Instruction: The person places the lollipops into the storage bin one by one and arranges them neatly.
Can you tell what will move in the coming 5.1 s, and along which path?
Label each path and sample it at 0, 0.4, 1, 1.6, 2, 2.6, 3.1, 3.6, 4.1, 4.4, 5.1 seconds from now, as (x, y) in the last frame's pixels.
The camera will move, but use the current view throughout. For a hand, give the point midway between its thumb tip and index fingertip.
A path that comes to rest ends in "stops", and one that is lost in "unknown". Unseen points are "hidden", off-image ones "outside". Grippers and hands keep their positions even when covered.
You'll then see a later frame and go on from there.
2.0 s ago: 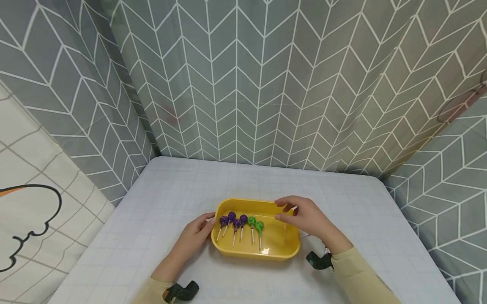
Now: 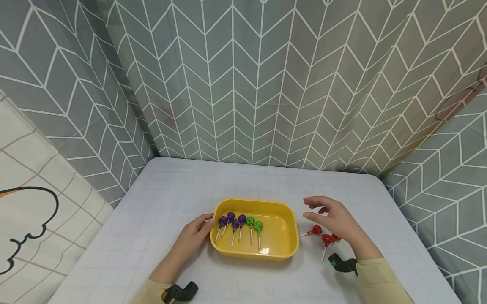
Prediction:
right hand: (305, 210) (311, 213) (325, 220) (337, 228) (340, 232) (338, 236) (336, 237) (335, 237) (333, 237) (333, 237) (339, 233)

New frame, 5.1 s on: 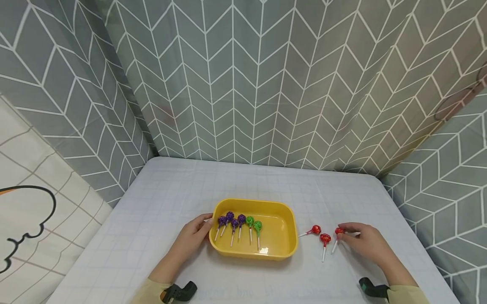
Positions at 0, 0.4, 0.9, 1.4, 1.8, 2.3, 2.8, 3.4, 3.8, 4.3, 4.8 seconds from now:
red lollipop: (338, 236) (340, 231) (335, 227) (330, 224) (326, 221) (320, 217) (315, 214) (307, 213) (303, 213) (296, 212) (288, 212)
right hand: (338, 233) (341, 228) (336, 223) (331, 220) (327, 218) (321, 214) (315, 213) (306, 211) (302, 211) (296, 211) (287, 211)

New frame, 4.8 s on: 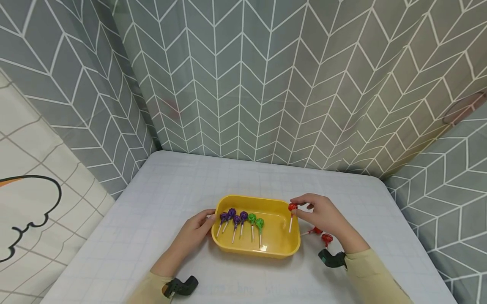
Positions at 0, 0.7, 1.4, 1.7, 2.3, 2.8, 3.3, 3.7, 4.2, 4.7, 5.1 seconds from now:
red lollipop: (292, 211) (282, 210) (272, 210) (271, 212) (270, 214) (266, 212) (265, 213) (266, 216) stops
right hand: (291, 210) (281, 209) (270, 210) (270, 212) (268, 214) (265, 211) (263, 213) (264, 219) stops

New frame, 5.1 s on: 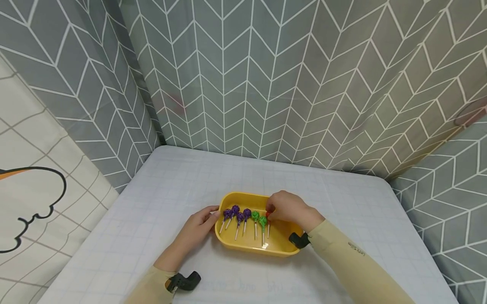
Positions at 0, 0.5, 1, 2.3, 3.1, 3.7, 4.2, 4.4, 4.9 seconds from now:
right hand: (267, 219) (266, 220) (267, 218) (295, 205) (308, 211) (322, 221) (328, 228) (330, 231) (333, 238)

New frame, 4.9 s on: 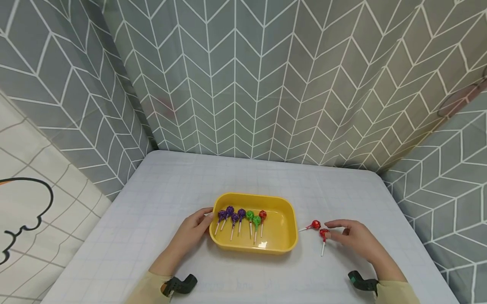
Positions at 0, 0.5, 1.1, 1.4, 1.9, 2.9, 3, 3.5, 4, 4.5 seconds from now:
red lollipop: (324, 236) (324, 236) (323, 235) (327, 234) (326, 228) (319, 219) (318, 218) (314, 212) (307, 208) (300, 206)
right hand: (326, 233) (323, 236) (323, 236) (325, 233) (325, 226) (318, 217) (318, 216) (313, 211) (306, 206) (299, 204)

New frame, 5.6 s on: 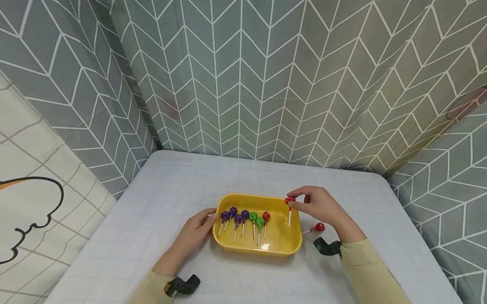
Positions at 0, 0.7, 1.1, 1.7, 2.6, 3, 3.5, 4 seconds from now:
red lollipop: (290, 205) (282, 207) (279, 209) (277, 212) (277, 217) (275, 220) stops
right hand: (288, 204) (279, 206) (277, 208) (275, 211) (275, 217) (273, 219) stops

